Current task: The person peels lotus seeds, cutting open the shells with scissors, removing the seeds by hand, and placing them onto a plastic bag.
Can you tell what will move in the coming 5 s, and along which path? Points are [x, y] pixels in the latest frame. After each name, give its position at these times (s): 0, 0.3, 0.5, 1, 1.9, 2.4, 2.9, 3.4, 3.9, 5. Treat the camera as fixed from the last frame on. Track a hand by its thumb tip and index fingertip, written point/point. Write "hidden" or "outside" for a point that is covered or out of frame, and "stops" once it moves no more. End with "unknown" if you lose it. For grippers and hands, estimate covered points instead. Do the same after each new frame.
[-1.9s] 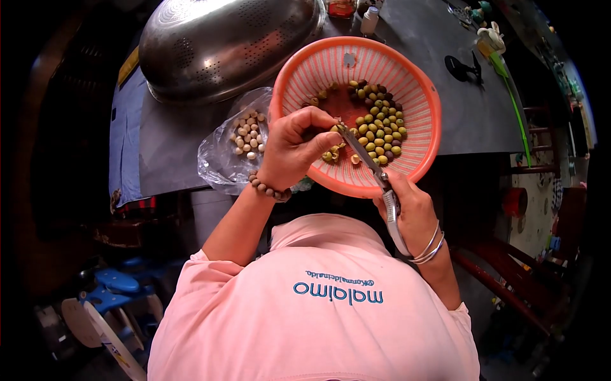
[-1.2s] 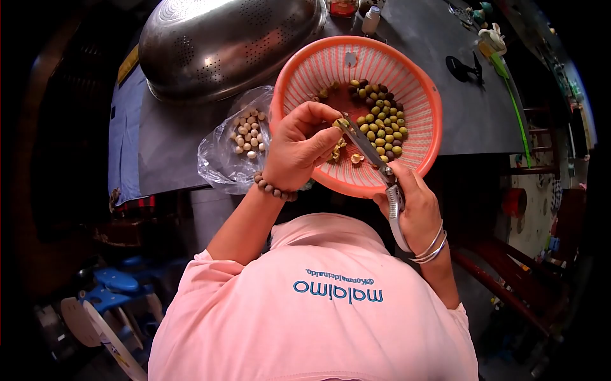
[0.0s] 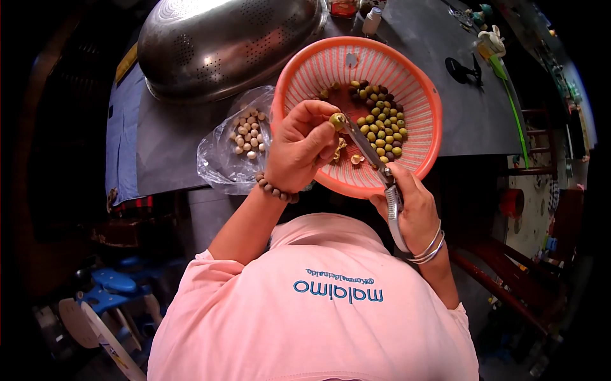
left hand: [326, 124]/[329, 110] [337, 137]/[331, 123] [339, 140]/[333, 127] [334, 137]/[332, 127] [326, 128]/[333, 121] [328, 127]/[337, 120] [333, 124]/[342, 115] [332, 130]/[333, 122] [328, 129]/[334, 125] [329, 137]/[332, 122]
right hand: [373, 197]/[387, 164] [372, 197]/[385, 165] [373, 201]/[382, 170] [369, 209]/[377, 174] [375, 197]/[387, 168] [379, 202]/[385, 174] [376, 199]/[387, 171] [376, 195]/[390, 167] [372, 206]/[382, 177] [373, 201]/[385, 172]

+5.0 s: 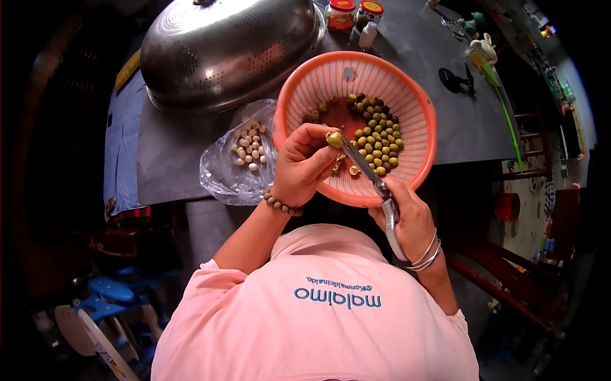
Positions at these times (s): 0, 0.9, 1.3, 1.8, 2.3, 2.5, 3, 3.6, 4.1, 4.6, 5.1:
grey-handled scissors: [381, 189] [383, 191] [383, 192] [385, 204] [383, 184] [376, 183] [387, 191] [400, 181] [400, 187] [397, 185] [393, 185]
lotus seed: [335, 139] [338, 139] [335, 143] [341, 143] [305, 125] [334, 148] [316, 129] [259, 141] hidden hidden hidden
left hand: [330, 148]/[333, 133] [337, 144]/[336, 134] [334, 154]/[337, 138] [336, 154]/[336, 140] [303, 129]/[306, 119] [332, 152]/[339, 142] [317, 134]/[313, 125] [260, 146]/[263, 141] [333, 143]/[338, 129] [325, 130]/[345, 127] [325, 132]/[340, 124]
right hand: [372, 208]/[383, 180] [371, 208]/[385, 181] [380, 206]/[388, 184] [373, 217]/[380, 196] [374, 207]/[387, 180] [373, 203]/[382, 177] [383, 216]/[389, 184] [391, 206]/[403, 175] [393, 210]/[404, 178] [386, 207]/[400, 177] [384, 206]/[398, 176]

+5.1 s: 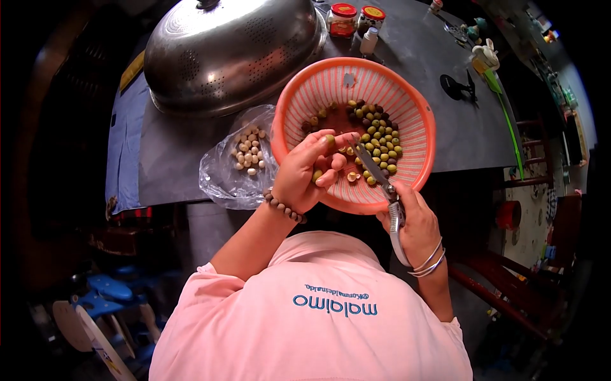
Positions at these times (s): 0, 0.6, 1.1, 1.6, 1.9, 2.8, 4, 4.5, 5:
grey-handled scissors: [390, 192] [386, 193] [381, 196] [375, 198] [376, 194] stops
lotus seed: [328, 141] [344, 148] [342, 150] [335, 153] [334, 147] stops
left hand: [322, 138]/[337, 131] [334, 149]/[343, 140] [333, 151]/[338, 143] [325, 151]/[330, 145] [320, 143]/[333, 140] [328, 154]/[333, 139] [330, 156]/[328, 141] [327, 155]/[328, 142] [332, 155]/[330, 138]
right hand: [380, 213]/[395, 183] [379, 212]/[392, 184] [377, 212]/[385, 185] [378, 215]/[381, 190] [369, 215]/[378, 187] [369, 216]/[377, 186] [370, 211]/[381, 183] [369, 217]/[376, 190] [368, 212]/[384, 183]

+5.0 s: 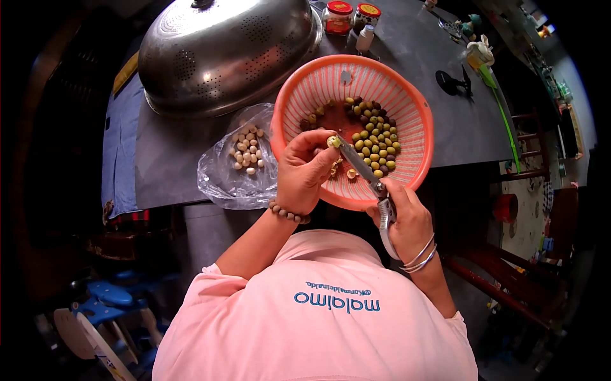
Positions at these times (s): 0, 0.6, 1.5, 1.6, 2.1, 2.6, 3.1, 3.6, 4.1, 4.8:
grey-handled scissors: [380, 190] [382, 191] [381, 189] [383, 188] [383, 191] [380, 193] [380, 194] [384, 198] [386, 200] [381, 204]
right hand: [370, 208]/[385, 179] [378, 207]/[388, 187] [370, 213]/[383, 190] [372, 209]/[387, 188] [376, 208]/[390, 188] [374, 214]/[381, 188] [370, 209]/[384, 190] [386, 201]/[389, 188] [375, 219]/[392, 209] [371, 237]/[369, 219]

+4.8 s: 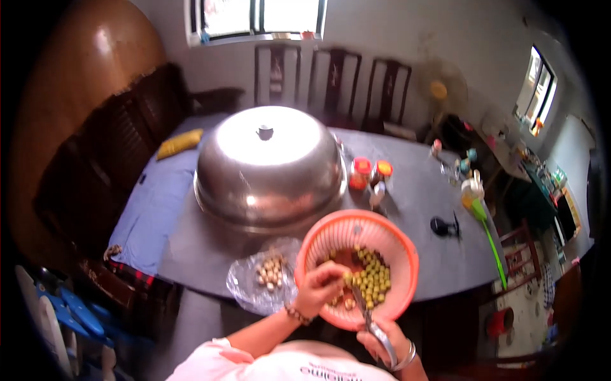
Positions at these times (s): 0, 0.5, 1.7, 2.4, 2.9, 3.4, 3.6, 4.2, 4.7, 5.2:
grey-handled scissors: [368, 321] [367, 312] [368, 307] [369, 307] [362, 311] [376, 311] [374, 310] [381, 308] stops
lotus seed: [347, 277] [337, 273] [335, 273] [323, 273] [329, 270] [299, 258] [269, 266] hidden hidden hidden
lotus seed: hidden hidden hidden hidden hidden hidden hidden [326, 279] [346, 272] [347, 274]
left hand: [344, 282]/[348, 276] [335, 276]/[337, 269] [335, 273]/[338, 269] [324, 278]/[328, 270] [329, 272]/[331, 270] [299, 261]/[299, 257] [273, 264]/[273, 259] [316, 255]/[328, 259] [343, 275]/[349, 264] [343, 276]/[346, 268]
right hand: [358, 342]/[359, 332] [359, 329]/[370, 314] [361, 326]/[372, 311] [364, 322]/[374, 306] [359, 326]/[368, 312] [371, 327]/[380, 311] [368, 327]/[378, 310] [373, 324]/[385, 306] stops

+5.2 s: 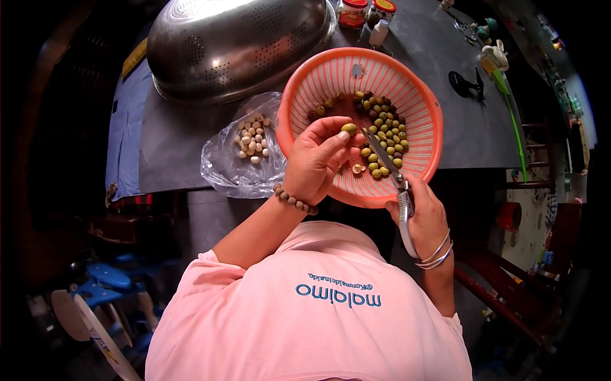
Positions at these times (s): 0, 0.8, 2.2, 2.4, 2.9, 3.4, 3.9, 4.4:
grey-handled scissors: [399, 182] [394, 184] [391, 183] [387, 185] [382, 189] [388, 184] stops
lotus seed: [348, 130] [354, 134] [343, 133] [341, 136] [339, 140] [339, 133] [339, 138] [339, 133]
left hand: [343, 133]/[345, 121] [341, 137]/[349, 128] [338, 141]/[340, 126] [337, 144]/[339, 127] [327, 142]/[337, 133] [334, 142]/[334, 122] [333, 146]/[335, 133] [327, 134]/[337, 124]
right hand: [388, 204]/[404, 178] [387, 204]/[399, 183] [381, 202]/[396, 179] [379, 205]/[392, 183] [374, 213]/[382, 187] [376, 205]/[393, 180] [377, 209]/[386, 183] [376, 205]/[392, 184]

